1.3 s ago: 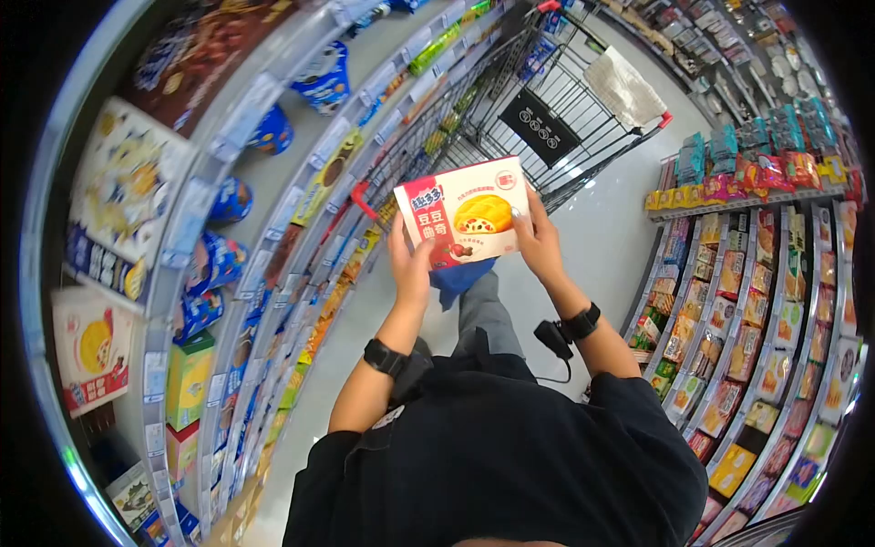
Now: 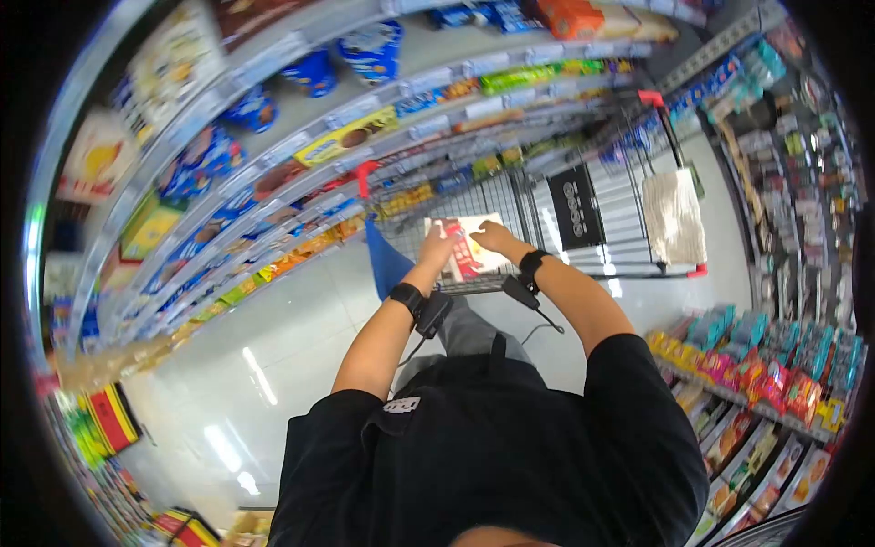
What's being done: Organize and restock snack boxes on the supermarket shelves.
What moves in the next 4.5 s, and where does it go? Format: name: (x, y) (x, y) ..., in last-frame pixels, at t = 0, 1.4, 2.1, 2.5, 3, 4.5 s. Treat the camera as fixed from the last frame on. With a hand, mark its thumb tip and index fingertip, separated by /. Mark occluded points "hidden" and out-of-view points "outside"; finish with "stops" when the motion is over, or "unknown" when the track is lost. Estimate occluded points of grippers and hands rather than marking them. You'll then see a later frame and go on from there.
red and white cookie box: (98, 157) (98, 157) (98, 157) (98, 157) (98, 157) (83, 186)
stack of brown snack boxes: hidden (52, 252) (80, 201) (83, 194) (84, 191) (83, 198)
left hand: (456, 233)/(444, 224) (74, 276)/(63, 271) (79, 191)/(75, 197) (75, 200)/(79, 197) (81, 194)/(78, 190) (72, 217)/(58, 198)
right hand: (467, 236)/(479, 229) (77, 273)/(60, 258) (61, 188)/(58, 177) (87, 198)/(91, 174) (89, 188)/(80, 171) (79, 197)/(73, 172)

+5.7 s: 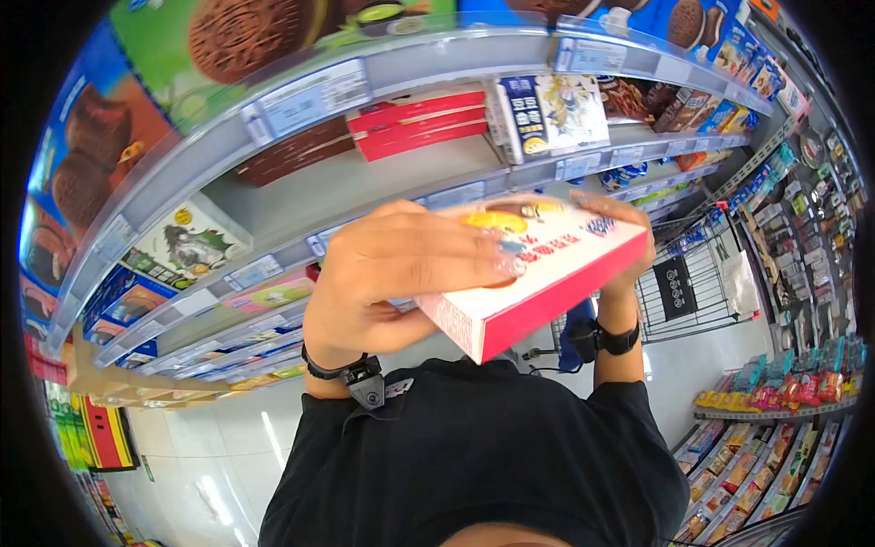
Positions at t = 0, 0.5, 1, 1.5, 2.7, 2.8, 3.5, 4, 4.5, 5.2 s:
red and white cookie box: (526, 263) (681, 284) (610, 311) (599, 321) (606, 328) stops
left hand: (466, 304)/(488, 271) (678, 274)/(681, 255) (594, 296)/(601, 303) (586, 314)/(588, 319) unknown
right hand: (578, 234)/(600, 203) (688, 306)/(683, 300) (630, 304)/(633, 310) (613, 316)/(613, 320) (583, 280)/(569, 264) (577, 271)/(561, 259) (706, 544)/(756, 538) (609, 277)/(607, 273) (589, 109)/(605, 86) (588, 87)/(587, 81)

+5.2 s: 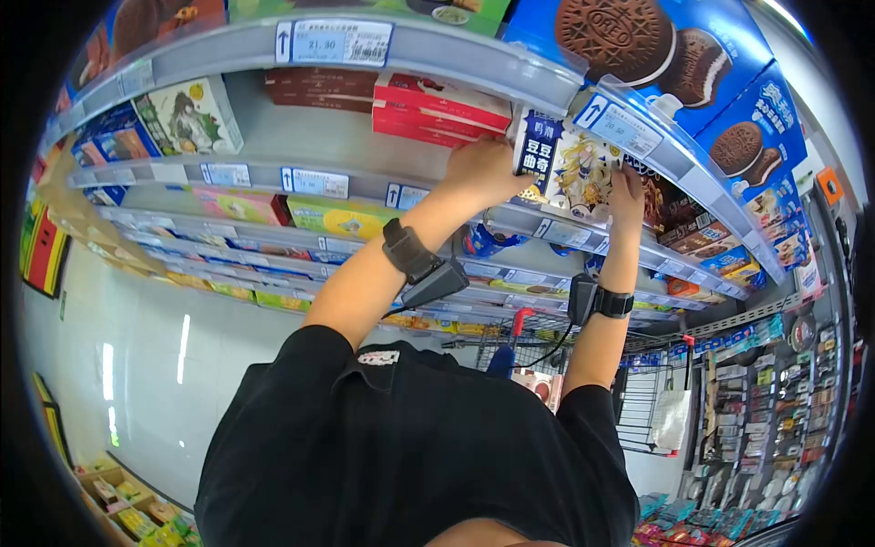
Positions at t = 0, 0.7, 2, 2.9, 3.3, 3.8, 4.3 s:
navy and white cookie box with anime character: (569, 167) (584, 170) (607, 205) (506, 310) (490, 405) (533, 503) (571, 477)
left hand: (532, 183)/(500, 157) (530, 193)/(505, 145) (525, 204)/(521, 174) (463, 297)/(458, 269) (474, 394)/(474, 379) (532, 503)/(527, 486) (575, 474)/(572, 462)
right hand: (613, 166)/(616, 162) (633, 163)/(628, 153) (680, 219)/(662, 195) (550, 331)/(562, 321) (514, 421)/(522, 416) (555, 516)/(544, 515) (591, 487)/(587, 487)

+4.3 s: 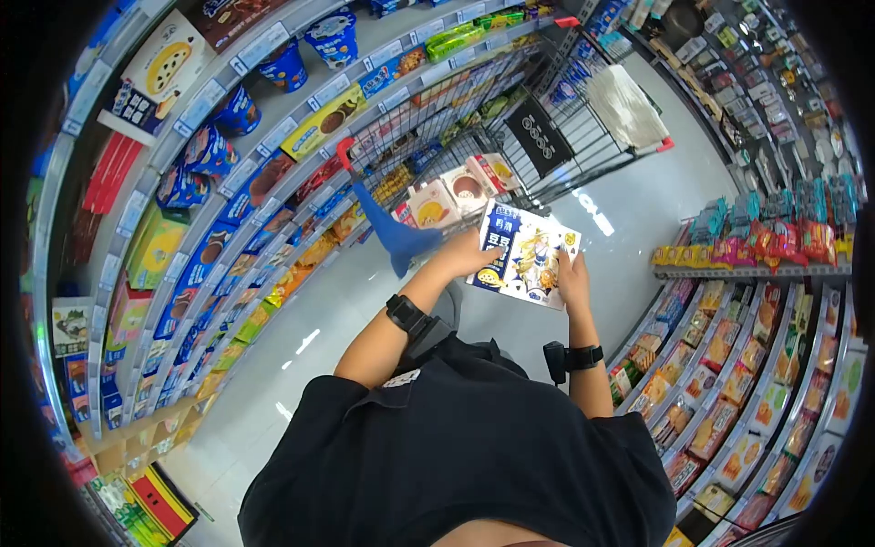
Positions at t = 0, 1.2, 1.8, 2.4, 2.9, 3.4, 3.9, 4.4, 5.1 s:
navy and white cookie box with anime character: (524, 254) (487, 195) (478, 187) (476, 187) (476, 187) (476, 187) (476, 187) (476, 187) hidden
navy and white box with yellow cookie picture: (157, 75) (157, 75) (157, 75) (157, 75) (157, 75) (157, 75) (160, 80) (157, 76) (352, 132)
left hand: (502, 253)/(494, 240) (465, 189)/(468, 199) (470, 185)/(466, 191) (502, 329)/(503, 329) (460, 276)/(462, 277) (246, 150)/(239, 141) (134, 123)/(96, 139) (154, 113)/(96, 151) (447, 137)/(454, 84)
right hand: (562, 250)/(564, 252) (500, 172)/(502, 180) (475, 175)/(477, 184) (488, 232)/(491, 213) (480, 228)/(487, 226) (282, 50)/(270, 56) (188, 38)/(197, 13) (180, 47)/(168, 35) (444, 98)/(422, 99)

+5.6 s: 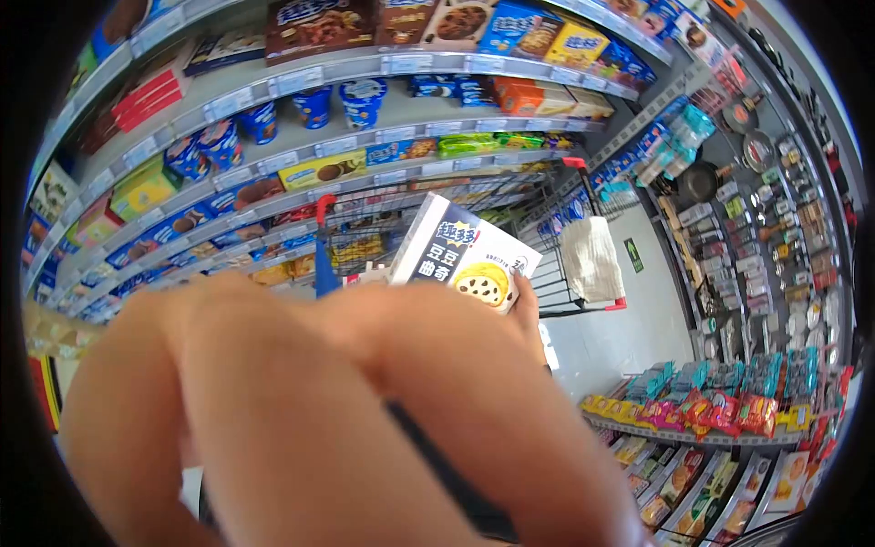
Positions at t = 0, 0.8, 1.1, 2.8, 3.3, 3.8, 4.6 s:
navy and white box with yellow cookie picture: (468, 260) (492, 297) (498, 297) hidden hidden hidden (389, 284)
left hand: outside (344, 457)/(407, 474) (298, 279)/(389, 334) (820, 312)/(840, 330) (742, 439)/(783, 421) (459, 236)/(474, 213) (360, 271)/(377, 279)
right hand: (508, 274)/(494, 260) (538, 308)/(534, 292) (540, 311)/(539, 296) unknown

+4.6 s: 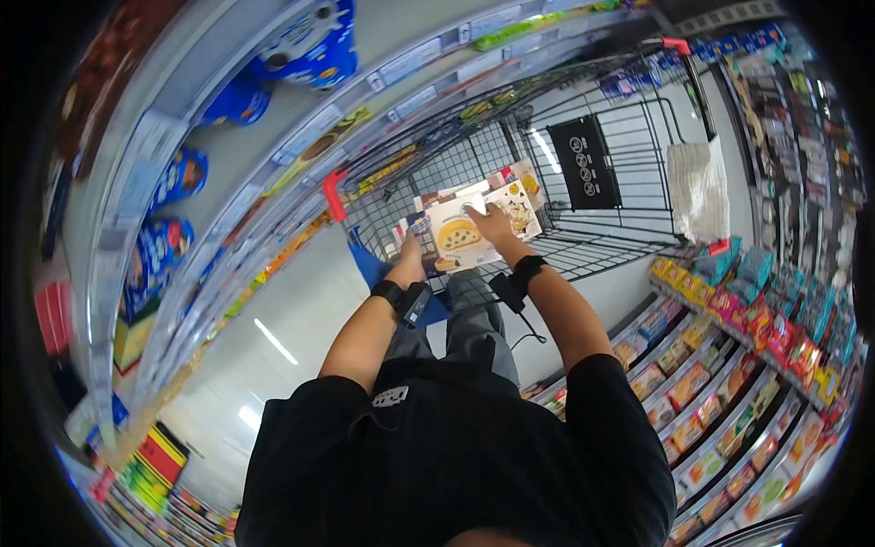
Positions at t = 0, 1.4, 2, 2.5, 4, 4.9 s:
navy and white box with yellow cookie picture: (454, 234) (425, 260) (425, 260) (425, 260) (425, 260) hidden
stack of navy cookie boxes: (47, 193) (47, 193) (46, 213) (60, 205) (65, 194) (75, 194)
stack of red cookie boxes: (53, 315) (53, 315) (53, 315) (53, 315) (53, 319) (63, 228)
left hand: (412, 227)/(436, 228) (164, 334)/(159, 322) (51, 300)/(40, 296) (57, 295)/(51, 290) unknown
right hand: (463, 209)/(487, 207) (190, 254)/(185, 228) unknown

